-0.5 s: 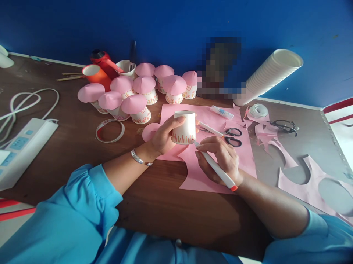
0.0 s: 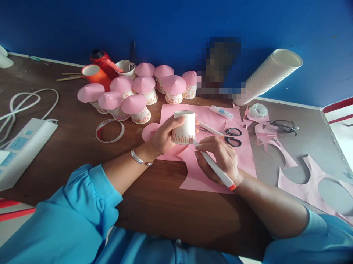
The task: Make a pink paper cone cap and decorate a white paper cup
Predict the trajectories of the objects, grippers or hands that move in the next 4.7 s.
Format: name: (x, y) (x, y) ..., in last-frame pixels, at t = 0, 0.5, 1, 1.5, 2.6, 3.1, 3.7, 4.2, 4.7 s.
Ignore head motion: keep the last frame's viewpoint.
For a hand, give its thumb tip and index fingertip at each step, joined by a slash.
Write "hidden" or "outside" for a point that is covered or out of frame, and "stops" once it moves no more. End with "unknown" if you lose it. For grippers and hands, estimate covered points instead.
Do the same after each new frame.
left hand: (185, 115)/(197, 120) (185, 115)/(197, 122) (184, 115)/(196, 119) (189, 123)/(194, 121) (187, 117)/(195, 120) (189, 119)/(195, 121) stops

